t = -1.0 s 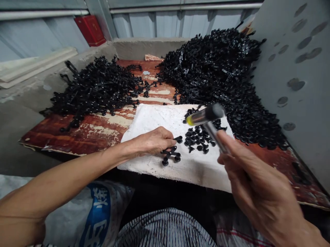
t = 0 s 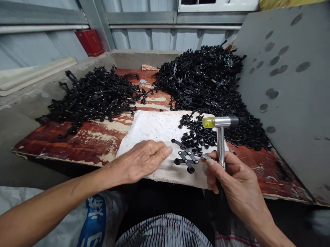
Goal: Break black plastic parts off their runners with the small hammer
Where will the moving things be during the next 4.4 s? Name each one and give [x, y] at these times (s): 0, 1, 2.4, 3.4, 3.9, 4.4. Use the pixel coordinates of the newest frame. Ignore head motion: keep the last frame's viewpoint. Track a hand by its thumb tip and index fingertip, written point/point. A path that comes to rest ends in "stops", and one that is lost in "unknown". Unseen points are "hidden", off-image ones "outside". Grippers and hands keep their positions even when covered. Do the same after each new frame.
small hammer with yellow tip: [221, 154] [221, 163] [221, 163] [220, 162] [218, 152] [197, 147]
black plastic runner piece: [187, 155] [178, 156] [178, 154] [178, 155] [175, 154] [173, 154]
left hand: [174, 148]/[163, 161] [185, 152]/[175, 160] [188, 152]/[176, 157] [185, 151]/[175, 159] [184, 152]/[171, 158] [183, 152]/[171, 158]
right hand: [204, 156]/[205, 159] [217, 161]/[211, 161] [217, 161]/[211, 162] [217, 161]/[211, 164] [223, 166]/[213, 142] [219, 170]/[203, 144]

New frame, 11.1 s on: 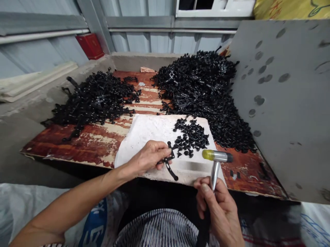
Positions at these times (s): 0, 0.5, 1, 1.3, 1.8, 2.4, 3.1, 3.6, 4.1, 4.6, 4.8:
small hammer with yellow tip: [213, 185] [223, 182] [223, 182] [224, 181] [207, 164] [186, 149] [188, 147] [200, 145] [201, 151] [203, 157] [208, 158]
black plastic runner piece: [168, 161] [167, 154] [168, 154] [167, 154] [166, 153] [166, 153] [166, 152] [166, 159] [191, 164] [178, 157] [161, 141]
left hand: [177, 152]/[169, 159] [172, 147]/[170, 152] [171, 146]/[170, 151] [172, 146]/[170, 151] [171, 146]/[169, 151] [172, 146]/[169, 151] [170, 146]/[167, 151] [177, 149]/[167, 157] unknown
right hand: [202, 181]/[200, 184] [213, 176]/[213, 178] [214, 176]/[213, 178] [214, 175]/[213, 178] [209, 177]/[206, 155] [202, 168]/[189, 145] [204, 167]/[192, 143] [198, 154]/[192, 152] [198, 164]/[200, 164] [194, 154]/[191, 156] [199, 155]/[196, 156]

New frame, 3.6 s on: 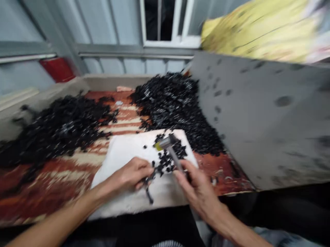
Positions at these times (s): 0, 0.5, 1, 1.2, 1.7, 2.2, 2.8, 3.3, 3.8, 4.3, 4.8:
small hammer with yellow tip: [176, 161] [178, 168] [180, 173] [185, 173] [196, 175] [195, 173] [194, 174] [194, 173] [195, 173] [177, 157] [156, 143]
black plastic runner piece: [147, 183] [170, 183] [157, 179] [141, 163] [137, 148] stops
right hand: [175, 171]/[171, 170] [177, 182]/[179, 181] [171, 173]/[171, 175] [175, 173]/[175, 172] [186, 172]/[188, 175] [186, 172]/[187, 175] [185, 173]/[187, 175] [186, 172]/[187, 177] [186, 173]/[187, 176] [179, 167]/[174, 154] [166, 155]/[154, 140]

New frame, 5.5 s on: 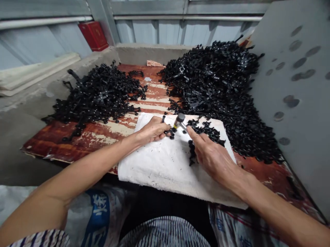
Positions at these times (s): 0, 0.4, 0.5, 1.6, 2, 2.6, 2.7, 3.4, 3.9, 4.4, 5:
small hammer with yellow tip: [186, 128] [243, 155] [240, 160] [238, 160] [238, 160] [235, 159] [227, 152] [210, 128] [203, 129] [230, 152] [241, 168]
black plastic runner piece: [168, 130] [177, 141] [177, 142] [181, 142] [181, 142] [180, 141] [180, 141] [178, 141] [177, 141] [197, 151] [181, 150]
left hand: [170, 128]/[169, 129] [179, 134]/[175, 137] [182, 136]/[176, 140] [185, 134]/[179, 140] [186, 135]/[179, 140] [184, 134]/[178, 139] [184, 134]/[178, 138] [182, 135]/[175, 138] [184, 135]/[176, 139] [184, 140]/[174, 147] [187, 146]/[182, 151]
right hand: [201, 144]/[190, 124] [243, 155]/[239, 138] [240, 160]/[237, 144] [237, 159]/[232, 144] [238, 160]/[233, 145] [234, 160]/[229, 144] [228, 158]/[223, 140] [216, 145]/[205, 123] [211, 142]/[200, 127] [214, 148]/[217, 155] [230, 161]/[226, 168]

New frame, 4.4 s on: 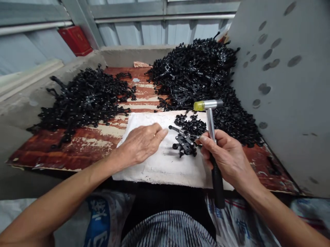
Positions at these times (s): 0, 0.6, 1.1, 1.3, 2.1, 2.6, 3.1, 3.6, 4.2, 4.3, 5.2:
small hammer with yellow tip: [212, 137] [223, 151] [223, 151] [223, 150] [222, 150] [223, 150] [223, 150] [222, 150] [221, 150] [218, 149] [207, 126]
black plastic runner piece: [184, 141] [171, 142] [172, 141] stops
left hand: [171, 132]/[162, 140] [176, 138]/[171, 143] [180, 138]/[170, 142] [180, 138]/[171, 142] [179, 138]/[169, 141] [180, 137]/[170, 140] [181, 138]/[170, 141] [181, 138]/[170, 141] [181, 138]/[170, 140] [181, 138]/[169, 140] [176, 137]/[168, 140]
right hand: [197, 135]/[202, 143] [212, 145]/[211, 154] [215, 147]/[213, 154] [215, 146]/[213, 155] [215, 148]/[211, 153] [216, 148]/[212, 152] [215, 148]/[212, 152] [215, 148]/[211, 152] [216, 149]/[209, 149] [213, 150]/[206, 145] [212, 147]/[200, 126]

